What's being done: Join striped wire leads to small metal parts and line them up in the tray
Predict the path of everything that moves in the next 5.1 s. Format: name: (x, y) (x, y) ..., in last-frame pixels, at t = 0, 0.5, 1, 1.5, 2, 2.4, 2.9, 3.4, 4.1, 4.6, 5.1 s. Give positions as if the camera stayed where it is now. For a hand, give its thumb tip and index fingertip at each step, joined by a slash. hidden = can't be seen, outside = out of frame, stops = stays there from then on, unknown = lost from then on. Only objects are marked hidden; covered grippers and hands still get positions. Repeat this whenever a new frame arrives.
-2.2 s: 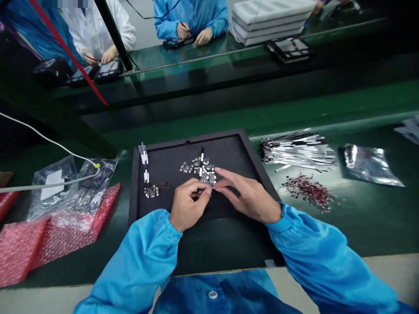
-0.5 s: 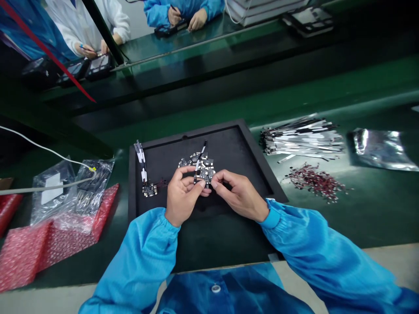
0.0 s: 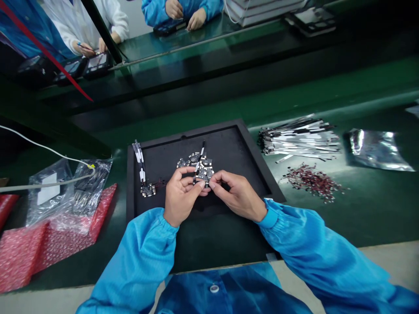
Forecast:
small circuit board with striped ribbon lead: (204, 174) (204, 175) (203, 176) (203, 177) (185, 175) (145, 193) stops
small black and silver circuit board: hidden hidden hidden hidden hidden hidden hidden (194, 175) (194, 171) (192, 169) (190, 166)
left hand: (208, 182)/(195, 172) (208, 183)/(195, 169) (208, 184)/(194, 168) (209, 185)/(196, 169) (187, 178)/(178, 163) (150, 186)/(142, 175) (181, 182)/(183, 175) (198, 179)/(196, 178) (198, 173)/(192, 170) unknown
right hand: (213, 184)/(213, 189) (212, 184)/(214, 190) (209, 187)/(211, 189) (208, 187)/(211, 189) (212, 181)/(211, 174) (212, 182)/(211, 180) (214, 178)/(211, 179) (304, 151)/(298, 152) (273, 135)/(270, 135) (281, 125)/(275, 121) (253, 138)/(241, 138)

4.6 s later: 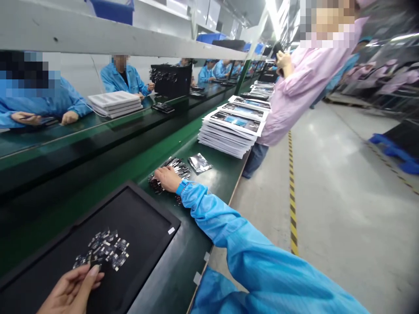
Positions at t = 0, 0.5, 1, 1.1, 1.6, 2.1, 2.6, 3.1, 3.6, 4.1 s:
small black and silver circuit board: (97, 270) (94, 269) (102, 269) (103, 270) (105, 271) (105, 272) (107, 270) (104, 271) (108, 269) (114, 271)
right hand: (161, 179)/(156, 179) (127, 211)/(119, 216) (122, 246)/(120, 236) (122, 245)/(120, 238) (122, 255)/(119, 256) (122, 258)/(117, 261) (122, 261)/(115, 257) (122, 261)/(114, 258) (121, 264)/(113, 257) (122, 266)/(112, 258)

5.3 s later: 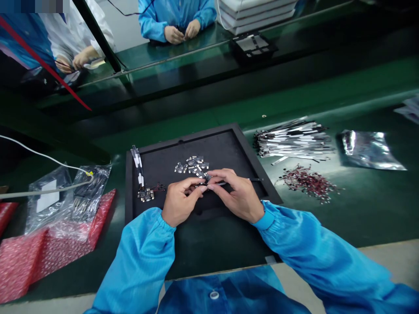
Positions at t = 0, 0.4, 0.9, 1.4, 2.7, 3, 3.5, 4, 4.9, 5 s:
small black and silver circuit board: (205, 180) (204, 179) (204, 180) (204, 180) (204, 181) (204, 182) (206, 182) (206, 182) (196, 173) (188, 170)
black and white striped ribbon lead: (239, 181) (239, 180) (238, 180) (238, 180) (234, 178) (237, 178) (239, 178) (239, 178) (221, 158) (194, 146)
left hand: (206, 187)/(206, 182) (205, 187)/(207, 184) (205, 187)/(208, 187) (204, 187)/(206, 186) (204, 190)/(206, 187) (203, 190)/(205, 188) (205, 192)/(211, 192) (206, 194)/(212, 195) (192, 180)/(194, 173) (188, 174)/(185, 169)
right hand: (211, 184)/(207, 174) (211, 184)/(207, 176) (210, 185)/(206, 177) (209, 187)/(206, 178) (210, 188)/(207, 185) (210, 189)/(207, 188) (212, 191)/(210, 194) (214, 191)/(210, 195) (224, 181)/(217, 178) (255, 166)/(249, 162)

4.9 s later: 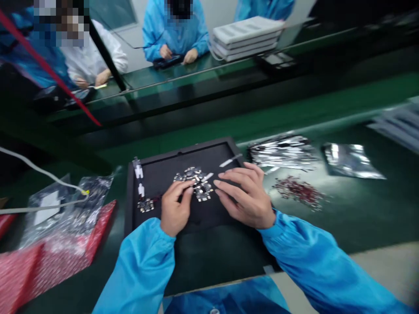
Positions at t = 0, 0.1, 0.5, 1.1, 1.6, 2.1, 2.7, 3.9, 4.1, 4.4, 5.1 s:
small black and silver circuit board: (196, 182) (189, 180) (189, 178) (190, 180) (188, 181) (203, 187) (200, 188) (198, 190) stops
black and white striped ribbon lead: (219, 168) (195, 157) (184, 162) (183, 162) (183, 162) (192, 171) stops
thin red and black wire lead: hidden hidden hidden hidden (258, 176) (207, 195) stops
left hand: (193, 190)/(195, 183) (189, 183)/(186, 179) (191, 183)/(184, 179) (191, 184)/(184, 182) (188, 184)/(181, 172) (206, 201)/(210, 197) (206, 199)/(209, 198) (202, 193)/(197, 190) (203, 194)/(198, 191) stops
right hand: (223, 190)/(215, 187) (250, 176)/(244, 172) (311, 173)/(307, 175) (303, 164)/(303, 169) (267, 162)/(262, 162) (206, 197)/(205, 184) (206, 199)/(205, 190) (207, 195)/(209, 198) (207, 196)/(209, 198) (208, 197)/(209, 200) (208, 198)/(206, 201)

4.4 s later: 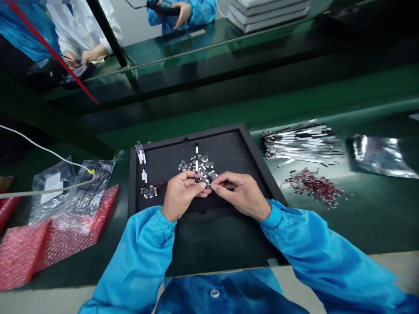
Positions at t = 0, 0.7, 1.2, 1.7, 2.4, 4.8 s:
small black and silver circuit board: (203, 180) (204, 181) (205, 183) (205, 184) (158, 182) (147, 193)
black and white striped ribbon lead: (197, 157) (197, 158) (201, 159) (202, 159) (152, 146) (142, 166)
thin red and black wire lead: (211, 186) (212, 186) (213, 186) (213, 188) (171, 175) (161, 185)
left hand: (209, 183)/(202, 178) (209, 185)/(202, 178) (209, 186)/(204, 182) (211, 188)/(206, 180) (166, 183)/(156, 167) unknown
right hand: (212, 187)/(214, 190) (213, 188)/(211, 191) (211, 188)/(212, 189) (210, 190)/(211, 190) (213, 183)/(211, 178) (285, 148)/(283, 150)

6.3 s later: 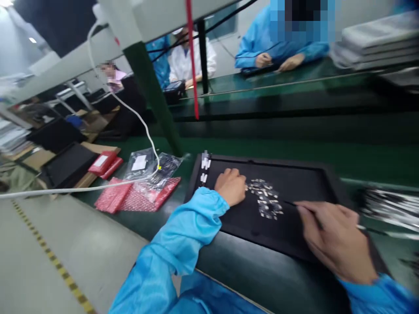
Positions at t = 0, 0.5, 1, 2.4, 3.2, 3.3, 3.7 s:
small black and silver circuit board: hidden (258, 189) (265, 191) (267, 194) (268, 196) stops
black and white striped ribbon lead: (347, 223) (320, 207) (314, 201) (303, 204) stops
left hand: (243, 187)/(240, 185) (259, 196)/(261, 186) (264, 192)/(258, 188) (268, 194)/(264, 190) (269, 203)/(268, 197) stops
right hand: (297, 210)/(291, 208) (289, 208)/(282, 204) (290, 201)/(280, 194) (279, 201)/(278, 203) stops

